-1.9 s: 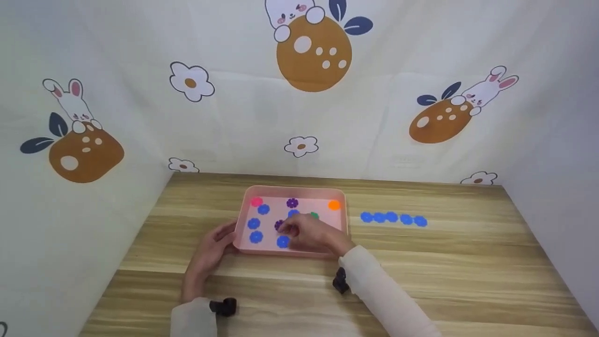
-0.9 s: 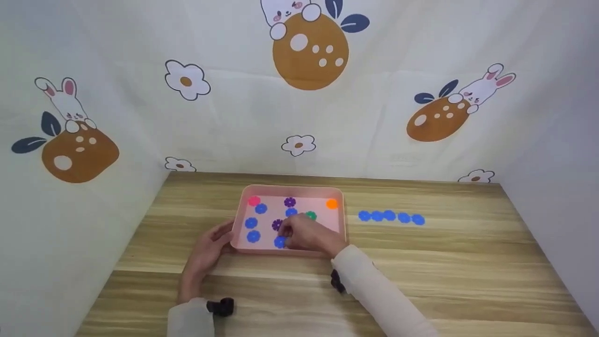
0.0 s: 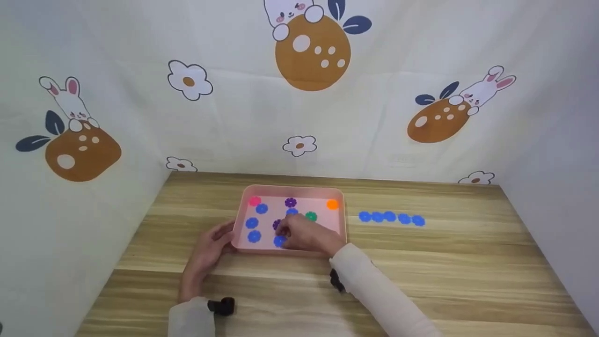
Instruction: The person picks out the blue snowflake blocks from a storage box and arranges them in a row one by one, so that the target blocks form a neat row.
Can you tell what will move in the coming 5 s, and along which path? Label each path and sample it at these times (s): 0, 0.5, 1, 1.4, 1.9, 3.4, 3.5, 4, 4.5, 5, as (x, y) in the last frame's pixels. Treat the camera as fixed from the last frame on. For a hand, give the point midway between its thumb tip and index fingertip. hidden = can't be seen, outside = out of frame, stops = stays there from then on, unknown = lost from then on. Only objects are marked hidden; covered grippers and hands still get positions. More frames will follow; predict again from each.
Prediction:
blue snowflake block: (280, 241) (281, 238) (291, 218) (310, 213) (353, 206) (432, 222) stops
right hand: (273, 243) (275, 241) (287, 223) (307, 216) (351, 210) (430, 225) (431, 225) (411, 197) (358, 184) (309, 193)

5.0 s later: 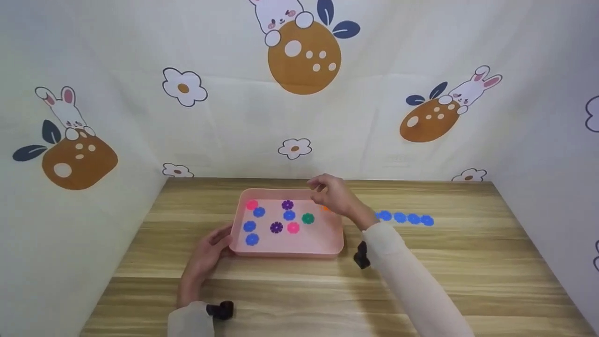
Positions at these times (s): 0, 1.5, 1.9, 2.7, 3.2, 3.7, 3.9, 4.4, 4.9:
blue snowflake block: (289, 215) (289, 215) (288, 215) (287, 214) (291, 209) (300, 204) (306, 202) (337, 204) (383, 203)
right hand: (305, 194) (284, 216) (284, 218) (283, 220) (286, 213) (297, 209) (303, 208) (334, 207) (382, 206)

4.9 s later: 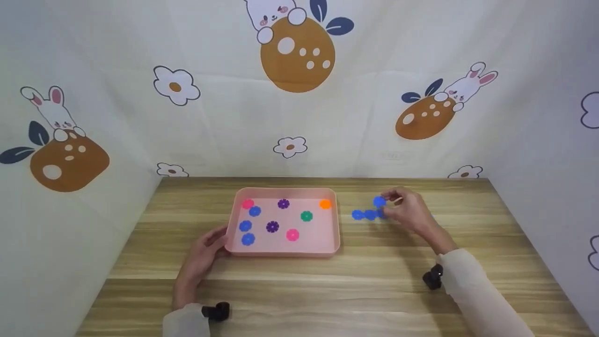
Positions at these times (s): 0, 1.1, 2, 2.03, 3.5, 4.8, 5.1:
blue snowflake block: (379, 201) (437, 216) stops
right hand: (378, 204) (435, 220) (418, 197) (415, 195) (260, 224) (245, 242) (246, 244)

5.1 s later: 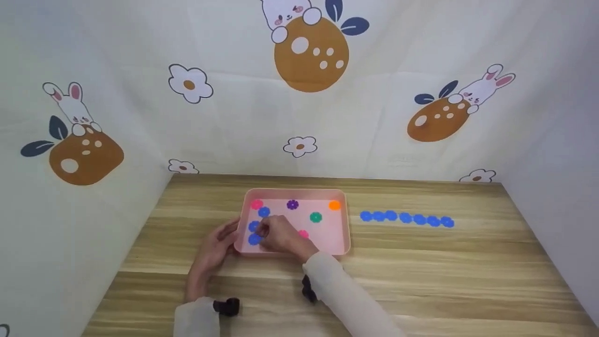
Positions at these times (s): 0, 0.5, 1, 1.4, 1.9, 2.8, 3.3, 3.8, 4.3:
blue snowflake block: (255, 239) (252, 238) (251, 237) (252, 238) (254, 239) (258, 240) (261, 233) (286, 218) (318, 208)
right hand: (254, 241) (250, 241) (246, 236) (246, 239) (249, 241) (251, 243) (257, 235) (281, 222) (315, 212)

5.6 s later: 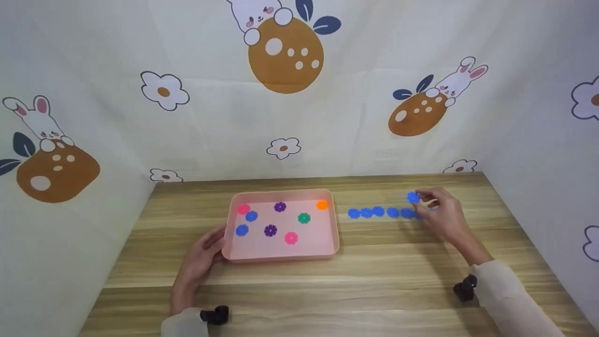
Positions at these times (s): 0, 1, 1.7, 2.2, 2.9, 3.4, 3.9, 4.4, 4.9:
blue snowflake block: (414, 198) (445, 211) stops
right hand: (412, 202) (444, 214) (431, 198) (368, 187) (290, 190) (260, 202) (253, 214) (250, 217) (247, 217)

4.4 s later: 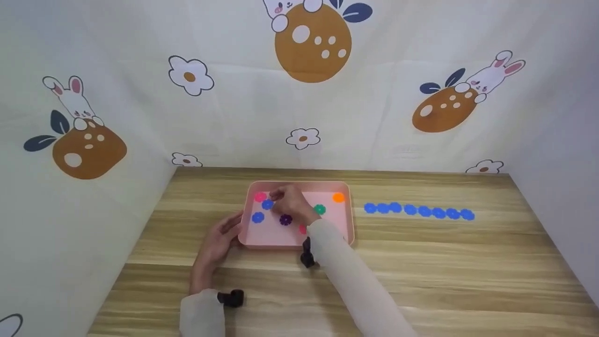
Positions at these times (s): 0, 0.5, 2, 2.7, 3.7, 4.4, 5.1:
blue snowflake block: (268, 204) (267, 205) (268, 204) (290, 197) (358, 193) (416, 205) (478, 207)
right hand: (267, 205) (263, 205) (263, 207) (286, 202) (355, 197) (415, 208) (477, 210)

